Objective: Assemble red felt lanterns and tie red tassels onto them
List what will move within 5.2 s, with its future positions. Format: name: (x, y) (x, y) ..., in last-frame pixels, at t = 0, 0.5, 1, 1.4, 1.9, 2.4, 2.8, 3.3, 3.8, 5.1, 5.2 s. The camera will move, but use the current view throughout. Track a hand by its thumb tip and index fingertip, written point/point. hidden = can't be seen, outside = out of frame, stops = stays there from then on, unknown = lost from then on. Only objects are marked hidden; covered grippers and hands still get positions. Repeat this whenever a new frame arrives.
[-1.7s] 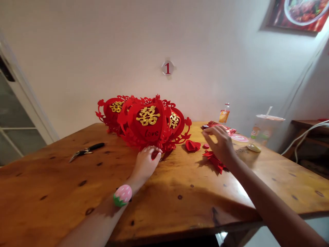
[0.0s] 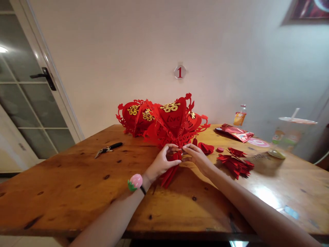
large red felt tassel: (170, 174) (168, 177) (166, 178) (165, 178) (165, 177) (167, 173) (188, 166) (205, 147) (230, 133) (212, 147) (212, 147)
left hand: (181, 161)/(177, 149) (177, 153)/(175, 152) (176, 156)/(173, 150) (176, 153)/(171, 150) (175, 154)/(170, 151) (173, 150)/(165, 150) (172, 150)/(165, 149) (175, 153)/(165, 152) (175, 151)/(166, 152) (182, 157)/(172, 155) (181, 158)/(171, 155)
right hand: (184, 148)/(185, 149) (180, 154)/(179, 156) (178, 155)/(179, 157) (178, 153)/(179, 154) (175, 154)/(176, 155) (174, 160)/(174, 159) (181, 153)/(180, 152) (184, 153)/(180, 153) (235, 121)/(236, 119) (185, 160)/(181, 154) (184, 160)/(182, 155)

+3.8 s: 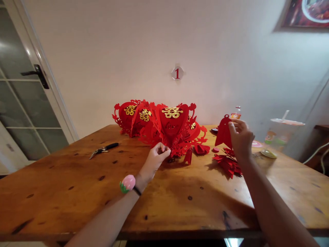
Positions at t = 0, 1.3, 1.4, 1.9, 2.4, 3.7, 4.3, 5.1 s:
large red felt tassel: (225, 133) (207, 147) stops
left hand: (172, 151)/(163, 152) (178, 157)/(169, 155) (177, 158)/(168, 155) (178, 157)/(168, 156) (177, 158)/(168, 156) (178, 155)/(179, 156) (179, 156)/(179, 154) (177, 154)/(177, 152)
right hand: (230, 122)/(230, 120) (181, 160)/(178, 154) (180, 160)/(178, 155) (180, 160)/(179, 156) (179, 160)/(179, 157) (181, 155)/(181, 156) (180, 156)/(181, 156) (180, 153)/(181, 155)

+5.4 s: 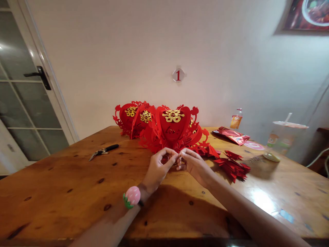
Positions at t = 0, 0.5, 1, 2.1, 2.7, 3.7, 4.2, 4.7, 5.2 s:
left hand: (177, 156)/(177, 157) (177, 158)/(177, 159) (176, 159)/(176, 161) (175, 159)/(175, 163) (180, 158)/(178, 162) (180, 156)/(180, 156) (182, 160)/(182, 162) stops
right hand: (182, 155)/(182, 158) (181, 156)/(182, 160) (180, 158)/(181, 161) (179, 156)/(180, 158) (181, 159)/(177, 154) (233, 128)/(232, 123) (265, 156)/(264, 155) (261, 160)/(261, 160) (267, 158)/(266, 156)

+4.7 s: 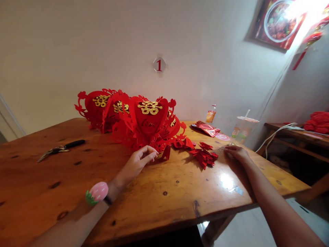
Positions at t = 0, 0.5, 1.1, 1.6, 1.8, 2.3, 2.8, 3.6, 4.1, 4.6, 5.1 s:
red felt lantern with gold characters: (150, 124) (149, 125) (149, 125) (149, 124) (149, 124) (149, 122) (140, 117) (143, 124) (146, 123) stops
small red felt tassel: (166, 153) (166, 153) (166, 153) (166, 153) (166, 153) hidden hidden (148, 155) (151, 160) stops
left hand: (156, 154)/(157, 156) (156, 153)/(156, 156) (156, 152)/(156, 155) (141, 144)/(136, 148) (141, 145)/(135, 148) (145, 149)/(150, 146) (142, 146)/(144, 133) (144, 146)/(146, 146) (147, 146)/(146, 148) (148, 146)/(147, 149) (149, 147)/(149, 150)
right hand: (227, 150)/(227, 149) (231, 148)/(230, 146) (230, 148)/(230, 147) (219, 138)/(216, 138) (181, 152)/(180, 150) (166, 138)/(169, 140) (150, 120)/(152, 119) (148, 150)/(150, 149) (148, 150)/(149, 152) (150, 147)/(151, 148) (151, 148)/(153, 149)

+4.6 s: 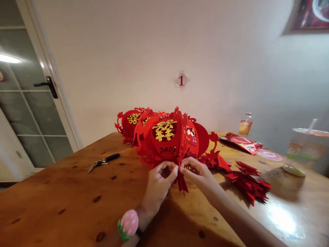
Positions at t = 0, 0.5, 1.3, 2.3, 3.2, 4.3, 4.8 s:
small red felt tassel: (182, 183) (182, 185) (177, 182) (181, 184) (226, 150) hidden hidden
right hand: (182, 170)/(182, 171) (182, 172)/(185, 173) (177, 173)/(179, 171) (178, 175)/(179, 174) (230, 142)/(230, 141) (183, 169)/(182, 170) (184, 170)/(185, 172)

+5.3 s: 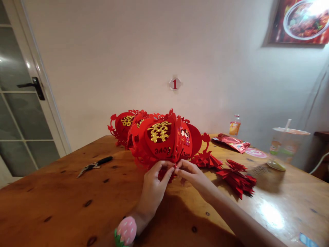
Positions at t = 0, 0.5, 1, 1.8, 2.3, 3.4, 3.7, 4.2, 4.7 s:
left hand: (173, 168)/(173, 168) (173, 169)/(171, 167) (172, 168)/(164, 165) (175, 171)/(162, 170) (171, 168)/(161, 171) (173, 167)/(164, 169) (174, 168)/(165, 169) (174, 169)/(170, 169) (173, 167)/(171, 166)
right hand: (175, 170)/(178, 172) (173, 172)/(175, 175) (175, 171)/(175, 177) (176, 175)/(177, 179) (176, 172)/(173, 174) (176, 171)/(175, 170) (176, 172)/(175, 173) (177, 172)/(174, 169) (176, 173)/(173, 167)

